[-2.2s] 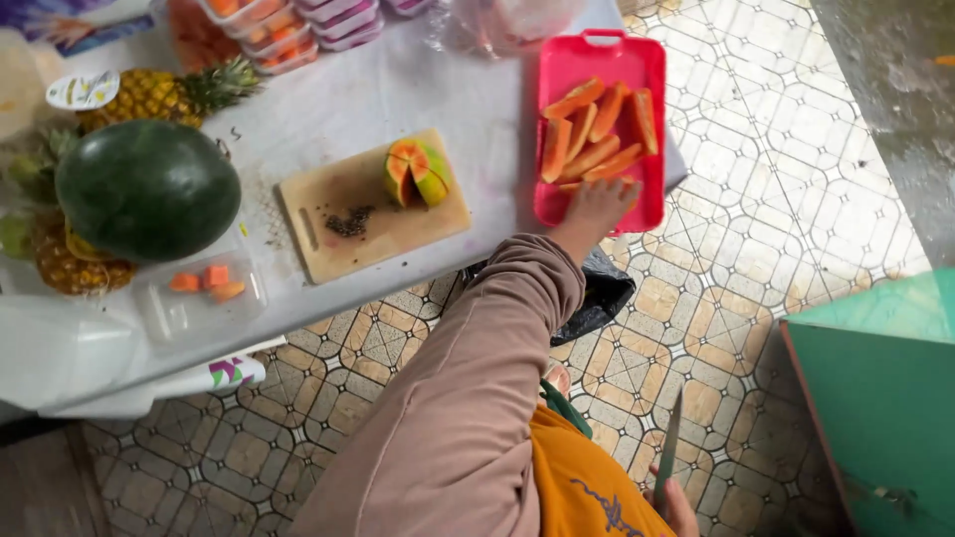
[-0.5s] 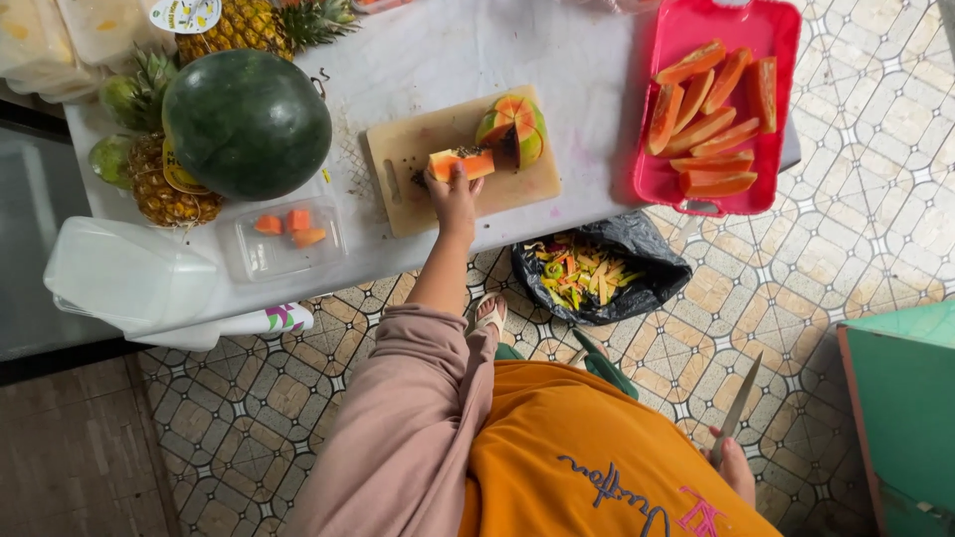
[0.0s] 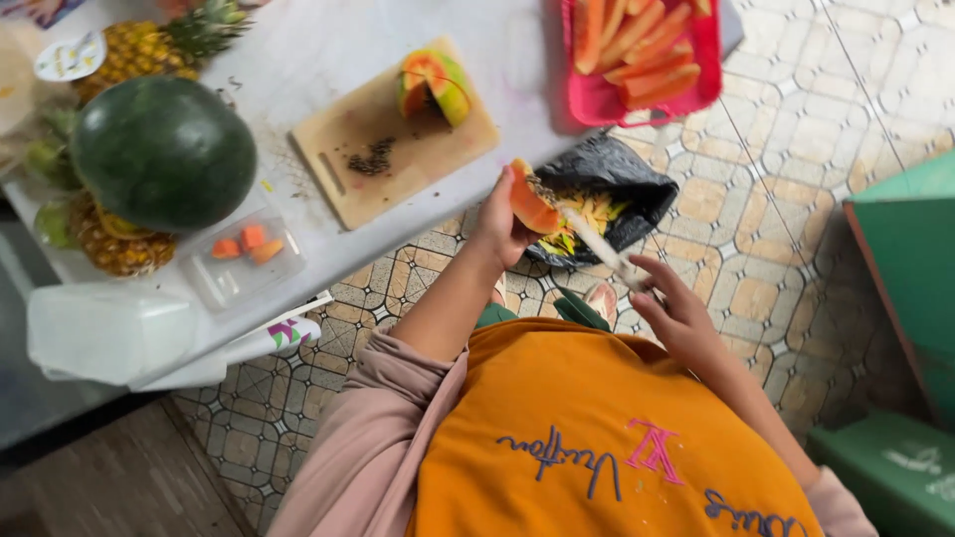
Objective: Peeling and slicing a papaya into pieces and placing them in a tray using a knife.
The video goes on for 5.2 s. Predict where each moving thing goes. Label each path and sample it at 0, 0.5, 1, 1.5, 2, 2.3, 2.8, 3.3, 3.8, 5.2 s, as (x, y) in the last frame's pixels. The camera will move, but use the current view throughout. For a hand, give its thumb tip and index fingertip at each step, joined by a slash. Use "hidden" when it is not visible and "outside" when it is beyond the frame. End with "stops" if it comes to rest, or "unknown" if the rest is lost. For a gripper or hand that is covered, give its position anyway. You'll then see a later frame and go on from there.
kitchen knife with black handle: (604, 251) (605, 270) (609, 266) (609, 254) (617, 241) (621, 237) (637, 245) (648, 238) (618, 250) (603, 243)
orange papaya slice: (533, 201) (585, 227) (590, 220) (592, 238) (592, 252) (602, 256) (593, 254) (588, 225) (587, 222) (604, 241)
left hand: (500, 165)/(529, 188) (573, 197)/(584, 202) (579, 192)/(589, 189) (581, 203)/(593, 198) (588, 216)/(596, 217) (597, 223)/(615, 217) (603, 218)/(605, 232) (589, 180)/(598, 189) (575, 183)/(588, 185) (596, 197)/(618, 206)
right hand: (634, 296)/(631, 255) (622, 297)/(624, 240) (630, 298)/(625, 251) (631, 290)/(628, 248) (637, 275)/(634, 239) (642, 270)/(639, 238) (647, 250)/(630, 238) (665, 257)/(632, 233) (644, 287)/(630, 247) (622, 281)/(627, 234)

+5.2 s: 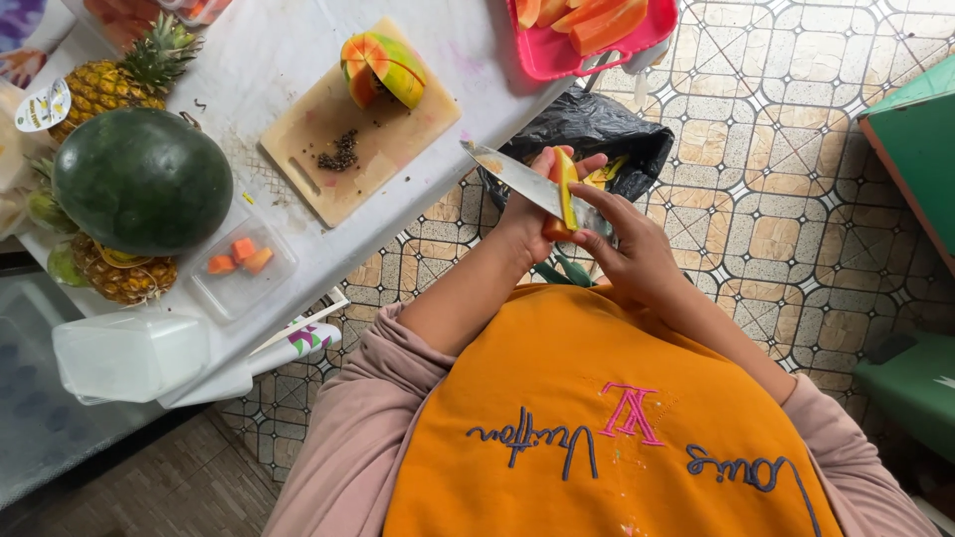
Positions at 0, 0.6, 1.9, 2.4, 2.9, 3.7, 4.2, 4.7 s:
kitchen knife with black handle: (549, 194) (573, 162) (537, 230) (530, 223) (537, 213) (543, 190) (556, 168) (560, 158)
orange papaya slice: (560, 194) (572, 212) (544, 186) (546, 179) (554, 185) (559, 203) (570, 211) (570, 210)
left hand: (543, 150)/(568, 155) (571, 156)/(595, 159) (527, 146)/(549, 152) (528, 139)/(545, 139) (529, 142)/(549, 136) (537, 152)/(563, 151) (556, 163)/(575, 155) (573, 224)/(590, 145)
right hand: (573, 229)/(572, 181) (597, 203)/(589, 157) (560, 256)/(553, 198) (565, 251)/(554, 200) (570, 246)/(570, 186) (582, 225)/(583, 175) (590, 206)/(591, 166) (590, 203)/(594, 154)

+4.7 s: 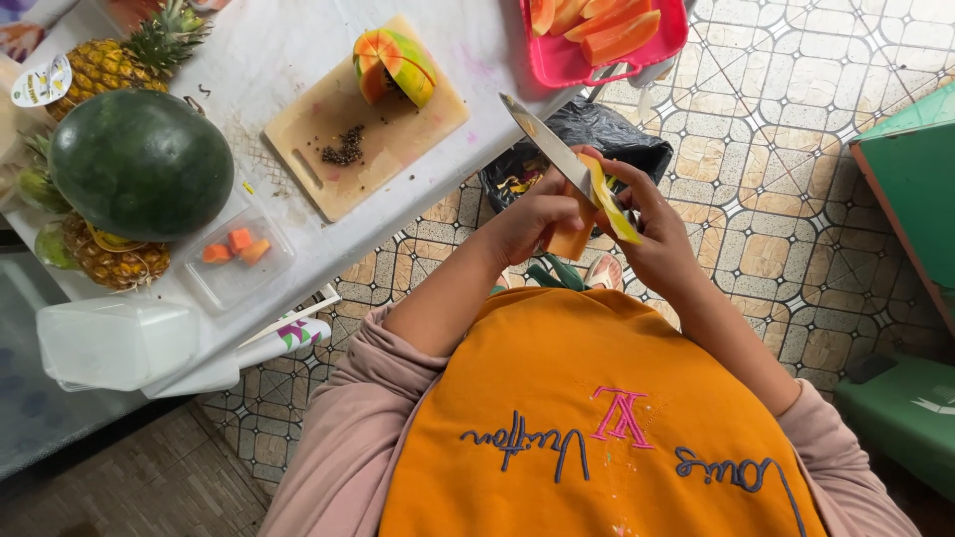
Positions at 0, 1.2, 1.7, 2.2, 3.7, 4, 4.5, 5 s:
kitchen knife with black handle: (570, 164) (673, 182) (761, 288) (734, 237) (589, 252) (521, 216) (569, 210) (579, 202)
orange papaya slice: (575, 216) (616, 26) (630, 18) (601, 27) stops
orange papaya slice: hidden hidden hidden hidden (324, 111) (465, 154) (538, 174) (560, 179)
left hand: (579, 230)/(600, 153) (622, 65)/(619, 14) (645, 11)/outside (420, 51)/(387, 15) (301, 96)/(301, 82) (456, 122)/(469, 119) (525, 139)/(539, 136) (546, 143)/(563, 135)
right hand: (598, 210)/(605, 162) (689, 178)/(648, 176) (769, 298)/(732, 297) (741, 241)/(707, 241) (587, 265)/(575, 256) (538, 250)/(537, 216) (588, 240)/(583, 204) (606, 235)/(597, 202)

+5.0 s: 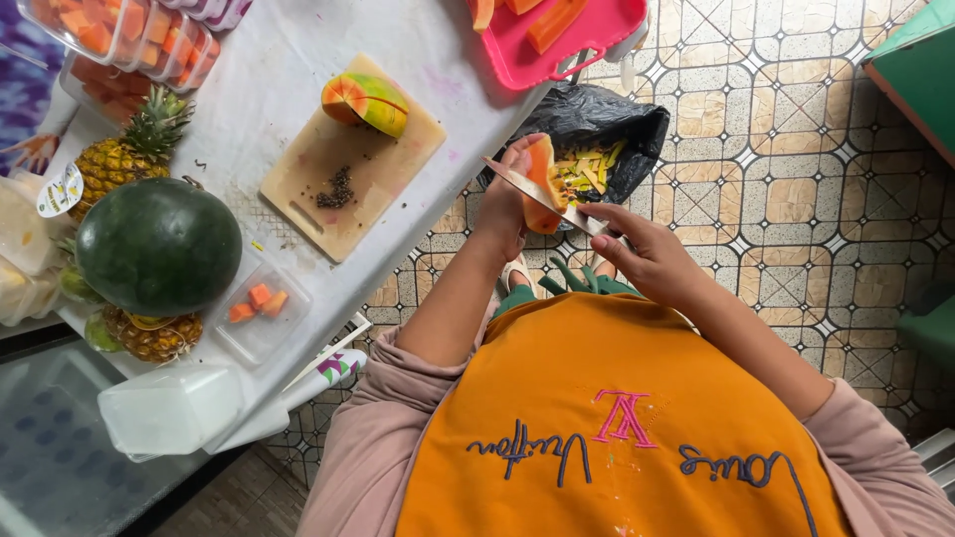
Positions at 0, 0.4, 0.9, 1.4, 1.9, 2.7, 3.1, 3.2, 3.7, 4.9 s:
kitchen knife with black handle: (560, 209) (551, 191) (555, 174) (599, 179) (557, 205) (638, 158) (586, 212) (563, 197) (554, 206) (554, 190)
orange papaya slice: (542, 185) (546, 196) (543, 208) (547, 191) (550, 175) (553, 144) (549, 169) (551, 167) (549, 165) (562, 215)
left hand: (520, 153)/(536, 141) (529, 164)/(543, 149) (537, 172)/(552, 163) (528, 169)/(540, 165) (519, 149)/(518, 148) (513, 118)/(528, 104) (531, 128)/(543, 122) (532, 128)/(543, 126) (518, 137)/(538, 138) (546, 167)/(567, 172)
right hand: (592, 237)/(579, 205) (589, 225)/(582, 196) (594, 208)/(593, 196) (610, 185)/(595, 184) (591, 228)/(573, 196) (659, 188)/(622, 178) (609, 219)/(591, 181) (598, 226)/(582, 187) (584, 234)/(573, 189) (571, 219)/(569, 180)

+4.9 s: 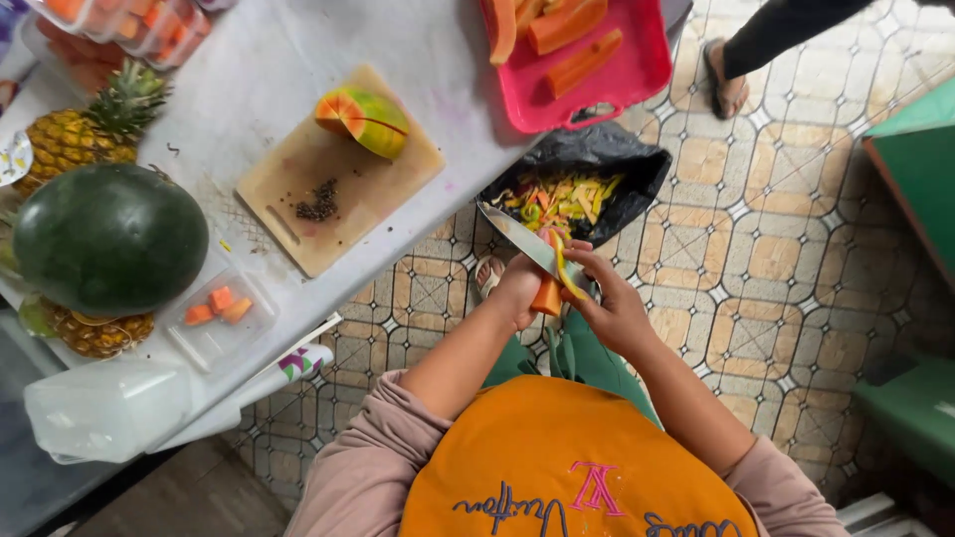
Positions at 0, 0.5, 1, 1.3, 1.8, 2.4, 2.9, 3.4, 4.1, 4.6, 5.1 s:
kitchen knife with black handle: (548, 258) (557, 217) (543, 232) (529, 256) (532, 255) (534, 240) (536, 228) (566, 217) (587, 184) (555, 187) (599, 195)
orange papaya slice: (552, 277) (539, 270) (536, 241) (535, 236) (538, 233) (546, 238) (542, 256) (561, 256) (588, 216) (552, 224) (505, 174)
left hand: (543, 225)/(564, 232) (557, 220)/(565, 231) (535, 209)/(548, 211) (527, 205)/(540, 207) (526, 200)/(539, 201) (536, 198)/(554, 201) (541, 203)/(561, 211) (575, 209)/(593, 202) (598, 253)/(616, 168) (555, 259)/(562, 198) (520, 182)/(508, 154)
right hand: (562, 291)/(565, 250) (569, 238)/(559, 211) (561, 254)/(558, 224) (543, 277)/(541, 239) (544, 278)/(549, 240) (547, 270)/(562, 231) (551, 263)/(569, 225) (582, 256)/(606, 209) (620, 229)/(625, 171) (573, 220)/(577, 191) (605, 186)/(594, 208)

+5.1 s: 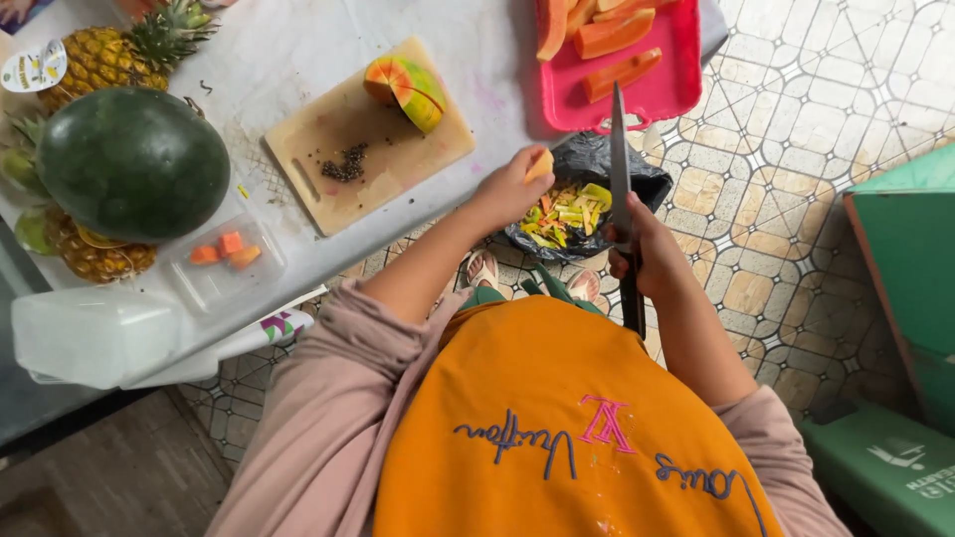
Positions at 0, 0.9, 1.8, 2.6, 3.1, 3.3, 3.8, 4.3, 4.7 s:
kitchen knife with black handle: (622, 201) (660, 245) (598, 264) (581, 257) (587, 262) (593, 271) (580, 253) (631, 272) (609, 309)
orange papaya slice: (539, 167) (631, 88) stops
papaya wedge with seeds: hidden (382, 83) (364, 73) (356, 102) (391, 100) (390, 104) (377, 163) (560, 220) (574, 249)
left hand: (553, 177)/(543, 150) (341, 105)/(326, 46) (369, 100)/(373, 60) (339, 89)/(343, 92) (378, 67)/(344, 71) (365, 67)/(346, 77) (360, 126)/(381, 127) (550, 185)/(568, 179) (578, 222)/(588, 231)
right hand: (630, 193)/(614, 213) (667, 234)/(643, 236) (605, 262)/(581, 261) (588, 254)/(566, 253) (591, 270)/(571, 265) (597, 276)/(577, 269) (583, 255)/(562, 252) (646, 311)/(644, 274) (618, 334)/(621, 288)

